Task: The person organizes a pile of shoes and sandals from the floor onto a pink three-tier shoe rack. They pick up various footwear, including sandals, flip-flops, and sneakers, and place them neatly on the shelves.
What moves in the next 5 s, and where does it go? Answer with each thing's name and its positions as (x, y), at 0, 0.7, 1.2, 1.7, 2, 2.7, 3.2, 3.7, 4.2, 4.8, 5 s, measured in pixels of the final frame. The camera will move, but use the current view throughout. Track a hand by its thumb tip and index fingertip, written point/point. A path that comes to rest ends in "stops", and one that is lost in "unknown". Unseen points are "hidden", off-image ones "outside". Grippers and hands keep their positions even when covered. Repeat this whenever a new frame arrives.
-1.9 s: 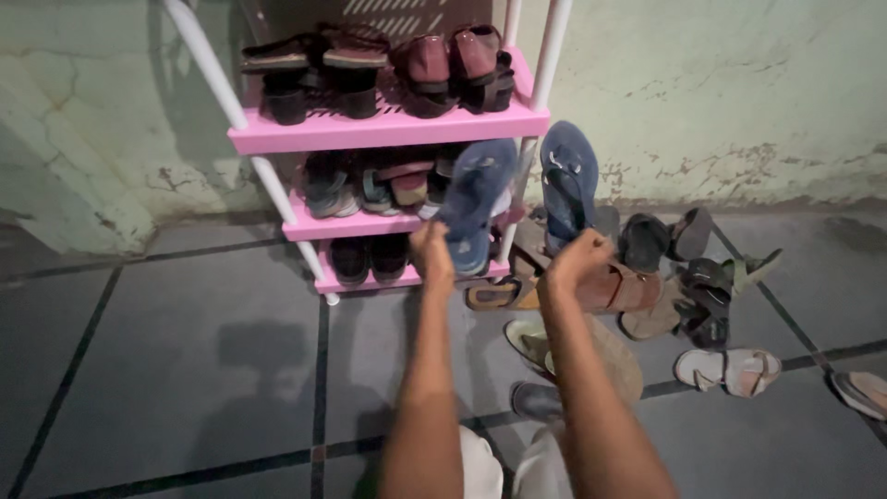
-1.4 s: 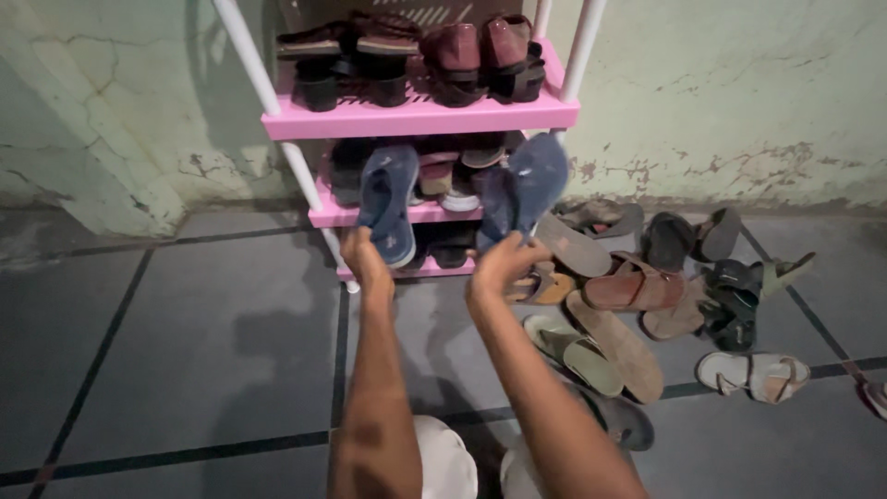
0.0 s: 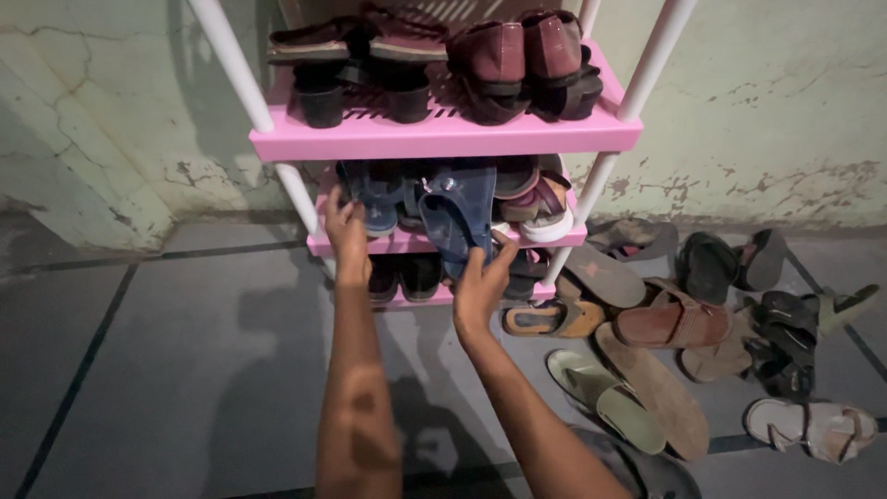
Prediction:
blue flip-flop: (459, 215) (455, 217) (451, 219) (454, 219) (455, 214) (436, 192) (409, 191) (405, 190) (410, 186) (410, 181) (424, 174)
left hand: (360, 204)/(339, 187) (367, 199)/(360, 215) (368, 213)/(366, 218) (366, 226)/(360, 226) (377, 214)/(357, 210) (358, 202)/(355, 213) (353, 204)/(353, 211) (358, 206)/(337, 209) (351, 207)/(338, 207) (380, 207)/(376, 175) (397, 239)/(412, 192)
right hand: (480, 251)/(493, 235) (478, 250)/(492, 234) (476, 250)/(488, 233) (480, 249)/(490, 233) (484, 245)/(497, 227) (451, 202)/(462, 185) (424, 204)/(440, 181) (411, 217)/(429, 188) (423, 226)/(406, 201) (442, 236)/(413, 205) (455, 228)/(424, 195)

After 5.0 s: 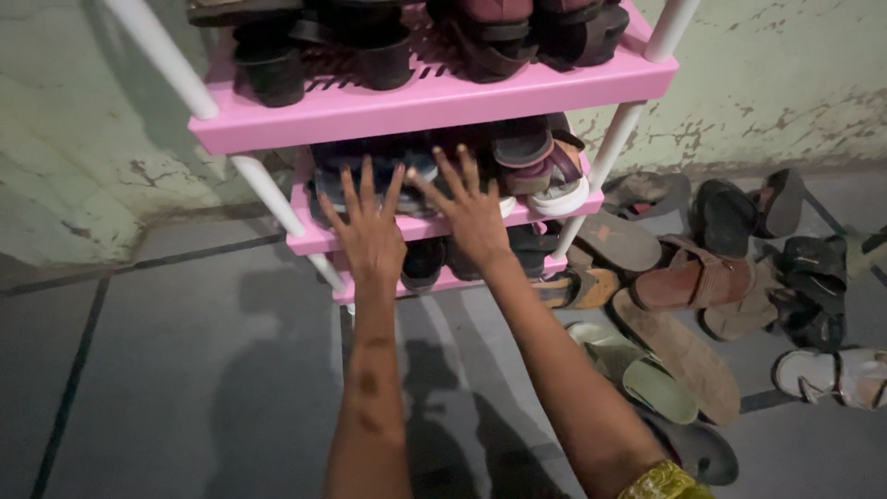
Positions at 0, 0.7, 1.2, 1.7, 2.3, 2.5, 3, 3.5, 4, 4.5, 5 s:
left hand: (387, 225)/(398, 167) (414, 201)/(384, 168) (483, 214)/(488, 160) (398, 199)/(387, 165) (382, 210)/(361, 160) (395, 197)/(362, 153) (450, 187)/(462, 146) (485, 192)/(495, 152) (582, 210)/(593, 180) (661, 251)/(675, 227) (593, 263)/(594, 249)
right hand: (453, 205)/(413, 170) (488, 175)/(509, 133) (507, 176)/(528, 126) (475, 204)/(469, 170) (463, 217)/(427, 192) (472, 207)/(440, 169) (522, 180)/(526, 129) (522, 183)/(525, 131) (606, 210)/(607, 171) (741, 271)/(744, 252) (722, 307)/(723, 291)

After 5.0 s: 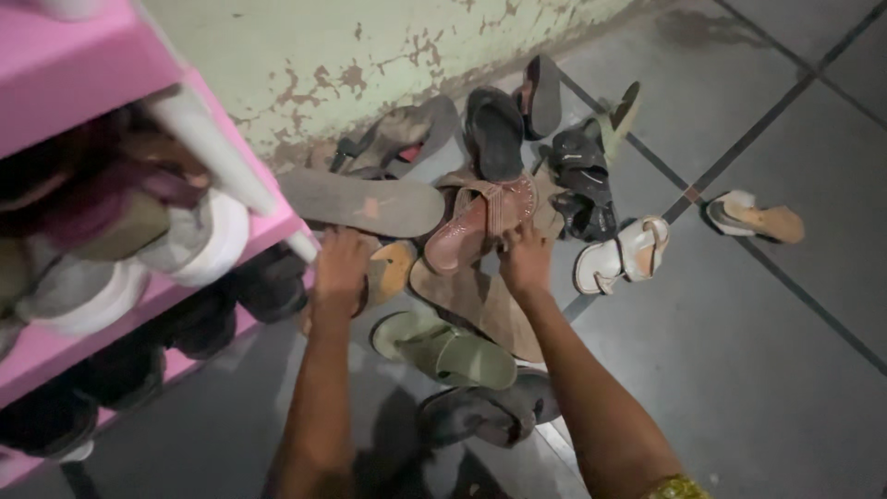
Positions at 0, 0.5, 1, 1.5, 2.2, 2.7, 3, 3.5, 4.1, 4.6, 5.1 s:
dark grey flip-flop with red mark: (363, 204) (376, 190) (365, 197) (400, 163) (450, 229) (506, 199) (512, 211) stops
tan flip-flop with dark strap: (316, 157) (316, 157) (316, 157) (316, 157) (316, 157) (346, 169) (347, 175) (348, 186) (351, 170) (331, 148) (379, 182)
tan flip-flop with dark strap: (374, 277) (374, 277) (374, 277) (374, 277) (374, 277) (374, 277) (374, 277) (374, 277) (354, 302) (378, 275) (487, 208)
left hand: (366, 257)/(362, 239) (376, 176)/(320, 162) (333, 182)/(283, 172) (380, 145)/(348, 124) (469, 300)/(487, 278) (391, 236)/(371, 201) (383, 244)/(375, 217) (377, 243)/(359, 214) (370, 197)/(354, 194) (351, 222)/(316, 199) (383, 217)/(378, 198)
right hand: (509, 250)/(505, 232) (466, 246)/(466, 220) (466, 244)/(462, 216) (473, 226)/(483, 200) (482, 237)/(480, 218) (525, 200)/(549, 174) (463, 218)/(461, 191) (421, 289)/(404, 271) (403, 294)/(389, 261) (371, 279)/(376, 279) (435, 222)/(471, 197)

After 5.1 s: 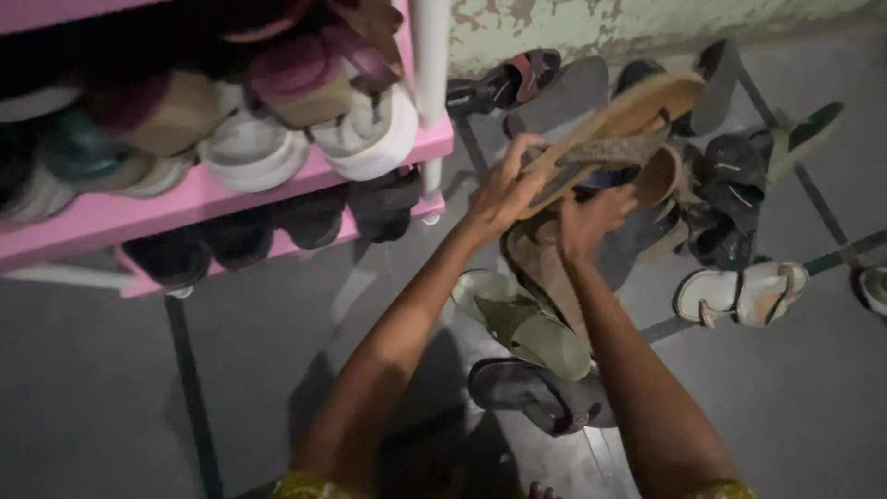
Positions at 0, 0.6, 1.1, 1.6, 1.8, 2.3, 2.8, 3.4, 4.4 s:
tan flip-flop with dark strap: (610, 140) (625, 77) (435, 109) hidden hidden hidden hidden hidden hidden
tan flip-flop with dark strap: (624, 194) (570, 198) (583, 124) hidden hidden hidden hidden hidden hidden
left hand: (544, 169)/(541, 147) (489, 159)/(517, 116) (332, 229)/(335, 161) unknown
right hand: (567, 189)/(615, 177) (594, 133)/(631, 108) (589, 98)/(577, 66) outside unknown

